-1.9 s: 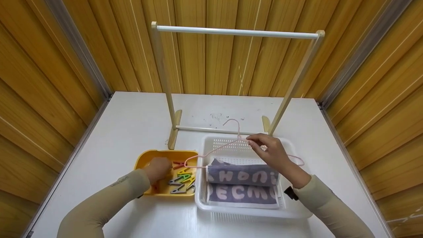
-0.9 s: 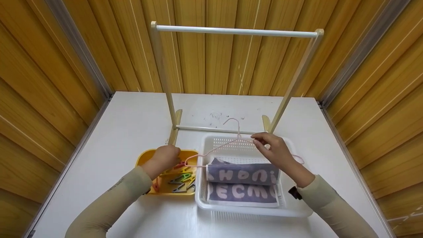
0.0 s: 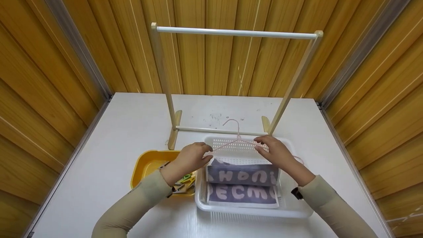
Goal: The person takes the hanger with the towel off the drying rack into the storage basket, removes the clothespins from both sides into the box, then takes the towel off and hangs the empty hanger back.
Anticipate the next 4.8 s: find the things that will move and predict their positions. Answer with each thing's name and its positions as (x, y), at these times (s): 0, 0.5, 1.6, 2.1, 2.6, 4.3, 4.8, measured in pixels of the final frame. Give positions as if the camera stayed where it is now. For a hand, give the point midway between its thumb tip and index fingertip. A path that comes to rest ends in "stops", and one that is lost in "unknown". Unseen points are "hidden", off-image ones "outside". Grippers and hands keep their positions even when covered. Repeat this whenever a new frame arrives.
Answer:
purple patterned towel: (243, 183) (243, 184) (243, 184) (243, 185) hidden (250, 158) (256, 156)
left hand: (215, 156) (230, 164) (236, 168) (236, 168) unknown

